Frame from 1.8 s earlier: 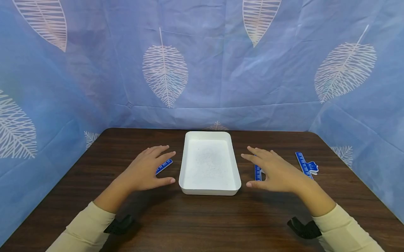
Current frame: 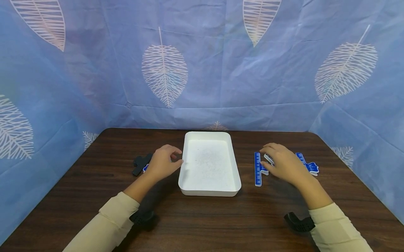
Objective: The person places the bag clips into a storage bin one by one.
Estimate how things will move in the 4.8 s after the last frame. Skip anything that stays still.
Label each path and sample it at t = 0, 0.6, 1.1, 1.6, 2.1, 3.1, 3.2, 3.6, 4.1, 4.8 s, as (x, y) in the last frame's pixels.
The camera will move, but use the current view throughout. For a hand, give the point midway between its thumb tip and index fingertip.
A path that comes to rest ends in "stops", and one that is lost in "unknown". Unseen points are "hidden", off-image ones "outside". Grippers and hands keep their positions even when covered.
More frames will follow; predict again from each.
right hand: (266, 157) (265, 159) (263, 161) (262, 161) (263, 160) (260, 165) (260, 164) (260, 166) (260, 163) (260, 159)

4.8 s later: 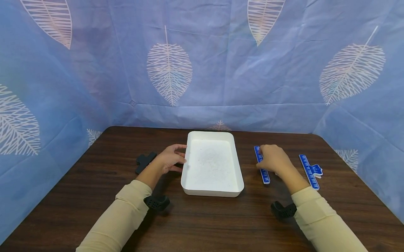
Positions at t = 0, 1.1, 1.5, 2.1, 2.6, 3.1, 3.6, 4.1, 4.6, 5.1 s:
blue bag clip: (261, 165) (258, 158) (255, 156) (250, 155) (245, 153) (240, 154) (234, 155) (227, 156) (221, 155) (220, 157)
right hand: (263, 160) (260, 153) (257, 151) (252, 150) (247, 149) (242, 150) (235, 151) (229, 153) (222, 153) (222, 155)

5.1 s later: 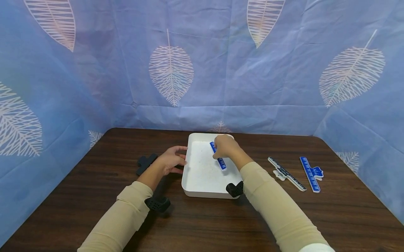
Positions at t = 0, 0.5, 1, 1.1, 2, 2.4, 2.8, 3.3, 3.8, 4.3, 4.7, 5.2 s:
right hand: (220, 154) (218, 155) (219, 157) (219, 157) (218, 153) (216, 153) (216, 153) (219, 154) (220, 155) (227, 156) (233, 154) (243, 154)

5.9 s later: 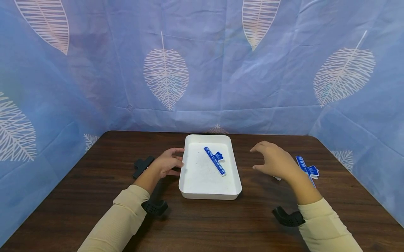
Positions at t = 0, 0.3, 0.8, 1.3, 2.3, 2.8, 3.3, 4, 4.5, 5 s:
black and white bag clip: (278, 177) (278, 177) (278, 177) (278, 177) (282, 173) (282, 172) (282, 173) (280, 171) (275, 169) (273, 167)
right hand: (257, 160) (263, 162) (269, 164) (274, 166) (279, 171) (280, 172) (279, 173) (277, 171) (273, 170) (270, 168)

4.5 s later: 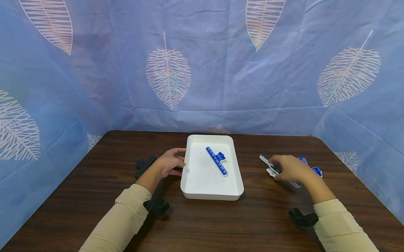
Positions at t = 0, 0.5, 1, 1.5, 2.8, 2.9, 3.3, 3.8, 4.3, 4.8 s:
black and white bag clip: (278, 171) (276, 169) (273, 166) (270, 163) (258, 158) (257, 158) (252, 157) (245, 155) (236, 155) (230, 156)
right hand: (276, 171) (272, 169) (270, 167) (267, 164) (256, 159) (255, 158) (250, 158) (244, 156) (234, 157) (228, 157)

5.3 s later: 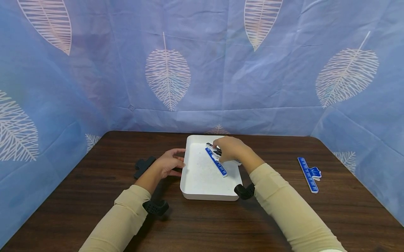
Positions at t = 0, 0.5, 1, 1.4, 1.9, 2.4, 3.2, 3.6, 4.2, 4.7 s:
black and white bag clip: (222, 155) (218, 155) (215, 158) (212, 160) (211, 161) stops
right hand: (220, 155) (216, 156) (214, 158) (212, 159) (212, 162) (211, 163) (212, 158) (215, 158) (217, 159) (219, 162)

